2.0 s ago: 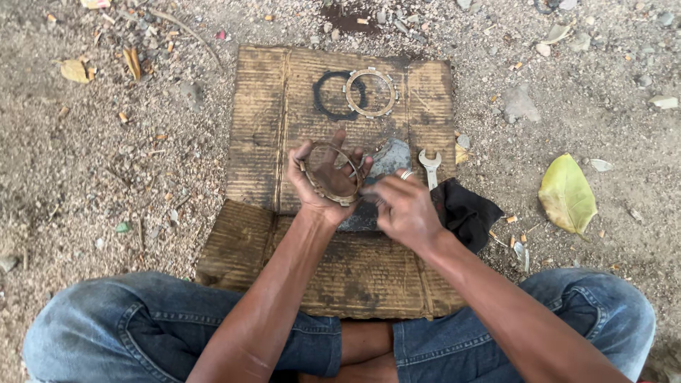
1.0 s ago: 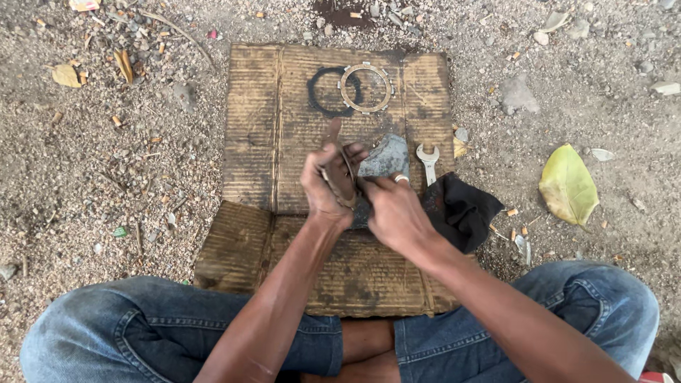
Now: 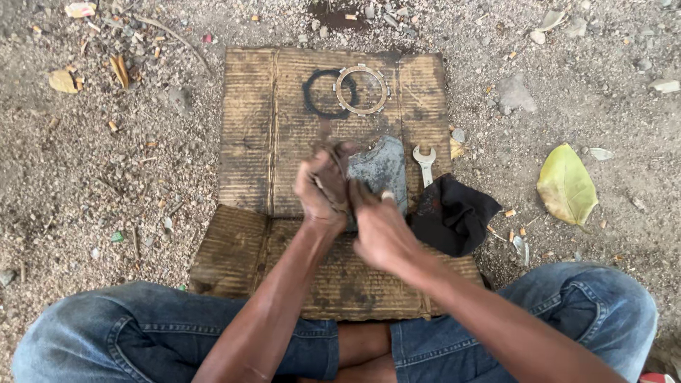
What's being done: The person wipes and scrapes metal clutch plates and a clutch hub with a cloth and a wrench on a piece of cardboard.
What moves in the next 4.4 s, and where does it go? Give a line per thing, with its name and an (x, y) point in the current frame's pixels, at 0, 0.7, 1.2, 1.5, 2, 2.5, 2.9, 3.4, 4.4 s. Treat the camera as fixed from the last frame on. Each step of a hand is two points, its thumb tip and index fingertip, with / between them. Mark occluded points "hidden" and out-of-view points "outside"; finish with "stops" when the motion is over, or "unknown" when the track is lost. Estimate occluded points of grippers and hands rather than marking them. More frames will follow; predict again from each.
toothed metal clutch plate ring: (330, 179) (326, 176) (325, 173) (324, 173) (324, 172) (321, 171) (321, 172) (318, 173) (326, 160)
small dark piece of sandpaper: (360, 189) (364, 189) (365, 187) (364, 187) (361, 192) (356, 198) (364, 179) (360, 185) (397, 169)
left hand: (323, 155)/(327, 124) (314, 153)/(322, 122) (306, 153)/(318, 128) (306, 152)/(320, 126) (294, 150)/(320, 124) (299, 147)/(325, 124) (294, 145)/(327, 126) (302, 147)/(323, 125) (281, 135)/(344, 130)
right hand: (374, 235)/(362, 178) (369, 237)/(363, 175) (372, 239)/(364, 178) (371, 242)/(362, 178) (377, 241)/(359, 183) (376, 243)/(354, 185) (374, 236)/(358, 176) (367, 245)/(358, 180) (389, 183)/(396, 157)

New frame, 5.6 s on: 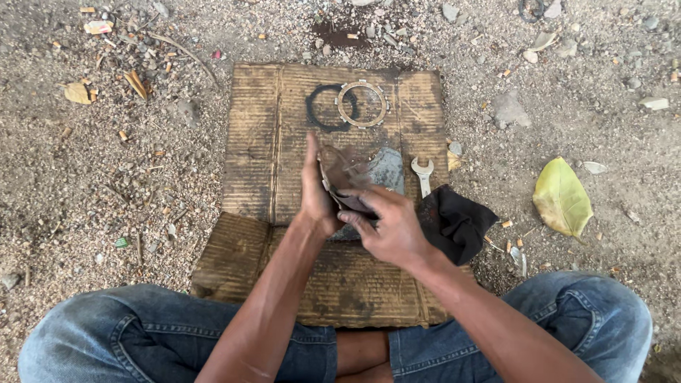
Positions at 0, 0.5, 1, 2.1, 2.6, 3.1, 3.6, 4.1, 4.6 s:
toothed metal clutch plate ring: (340, 179) (330, 174) (323, 184) (348, 192) (352, 190) (348, 188) (358, 190) (354, 194) (356, 186)
small dark piece of sandpaper: (354, 203) (332, 204) (343, 201) (344, 190) (345, 206) (343, 200) (351, 190) (349, 198) (344, 206)
left hand: (303, 143)/(348, 153) (295, 151)/(336, 136) (292, 161)/(326, 144) (332, 158)/(374, 164) (334, 154)/(382, 166) (325, 160)/(373, 163) (342, 159)/(382, 166) (329, 170)/(347, 158) (335, 155)/(383, 156)
right hand: (342, 217)/(341, 192) (350, 216)/(334, 204) (355, 215)/(340, 205) (335, 197)/(337, 189) (343, 198)/(349, 208) (342, 202)/(349, 207) (346, 188)/(352, 200) (345, 201)/(348, 213) (346, 198)/(348, 209)

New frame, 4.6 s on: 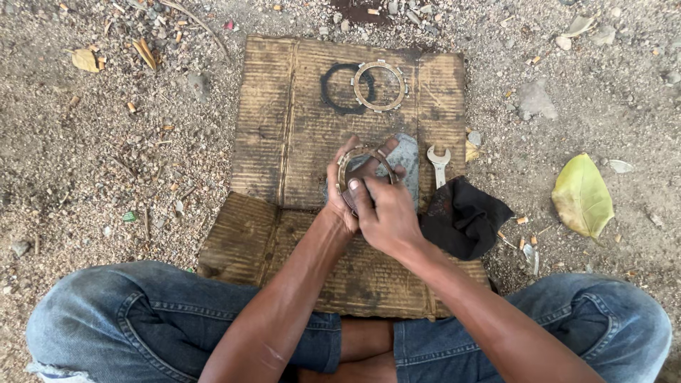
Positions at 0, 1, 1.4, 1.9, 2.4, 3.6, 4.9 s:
toothed metal clutch plate ring: (365, 174) (348, 191) (335, 197) (346, 195) (350, 193) (353, 194) (349, 200)
small dark piece of sandpaper: (352, 195) (369, 201) (391, 204) (383, 191) (388, 182) (405, 189) (395, 189)
left hand: (346, 141)/(396, 144) (325, 160)/(330, 155) (331, 172)/(316, 175) (347, 169)/(317, 190) (357, 162)/(331, 169) (358, 164)/(331, 172) (388, 181)/(384, 180)
right hand: (355, 186)/(357, 197) (382, 210)/(372, 198) (388, 210)/(386, 199) (375, 185)/(376, 189) (381, 176)/(388, 190) (404, 181)/(401, 189) (393, 193)/(395, 188)

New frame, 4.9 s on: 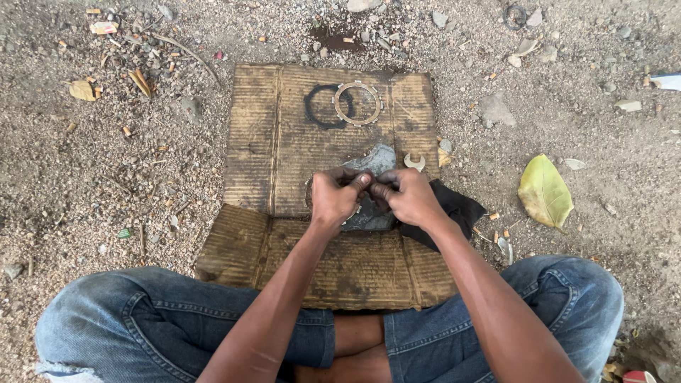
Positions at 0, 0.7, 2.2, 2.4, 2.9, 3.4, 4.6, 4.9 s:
small dark piece of sandpaper: (373, 186) (376, 190) (376, 188) (367, 188) (368, 192) (367, 211) (367, 195) (367, 197)
left hand: (366, 179)/(364, 179) (375, 189)/(367, 184) (360, 212)/(332, 146) (354, 221)/(335, 160) (354, 221)/(332, 164) stops
right hand: (372, 190)/(374, 186) (375, 202)/(375, 196) (369, 190)/(372, 176) (361, 187)/(366, 177) (359, 185)/(369, 180) (360, 194)/(370, 189) (359, 189)/(366, 181) (359, 188)/(367, 183)

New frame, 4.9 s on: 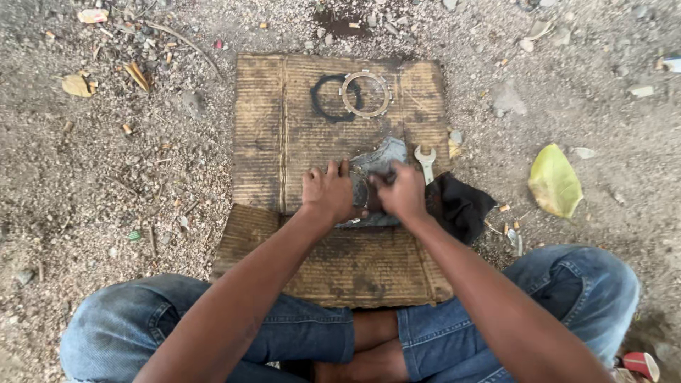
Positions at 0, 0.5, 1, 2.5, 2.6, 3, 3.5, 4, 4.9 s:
toothed metal clutch plate ring: (347, 195) (345, 192) (348, 192) (353, 191) (353, 191) (355, 189) (354, 192) (356, 192) (355, 179)
small dark piece of sandpaper: (378, 189) (390, 193) (372, 177) (379, 184) (379, 183) (373, 173) (378, 184) (383, 180) (389, 177)
left hand: (365, 217)/(341, 158) (363, 217)/(336, 158) (360, 223)/(346, 154) (359, 212)/(345, 154) (359, 214)/(346, 155) (364, 221)/(345, 156) (368, 220)/(344, 154) (369, 221)/(344, 154) (358, 212)/(355, 146)
right hand: (370, 181)/(378, 176) (388, 176)/(398, 179) (370, 167)/(384, 171) (375, 175)/(386, 179) (374, 169)/(384, 173) (372, 164)/(379, 169) (376, 174)/(384, 178) (380, 171)/(390, 173) (391, 181)/(381, 173)

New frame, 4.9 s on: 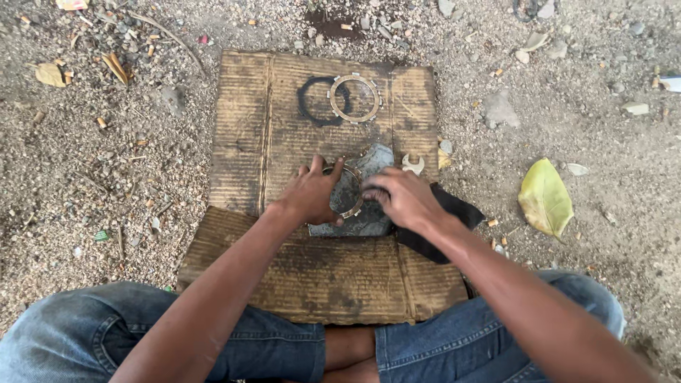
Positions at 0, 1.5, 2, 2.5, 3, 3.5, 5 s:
small dark piece of sandpaper: (373, 191) (377, 194) (366, 206) (361, 209) (359, 207) (398, 182) (365, 191)
right hand: (375, 196)/(365, 187) (382, 211)/(379, 215) (374, 216)/(367, 212) (373, 215)/(362, 207) (375, 208)/(366, 206) (390, 176)/(397, 176) (361, 182)/(370, 195)

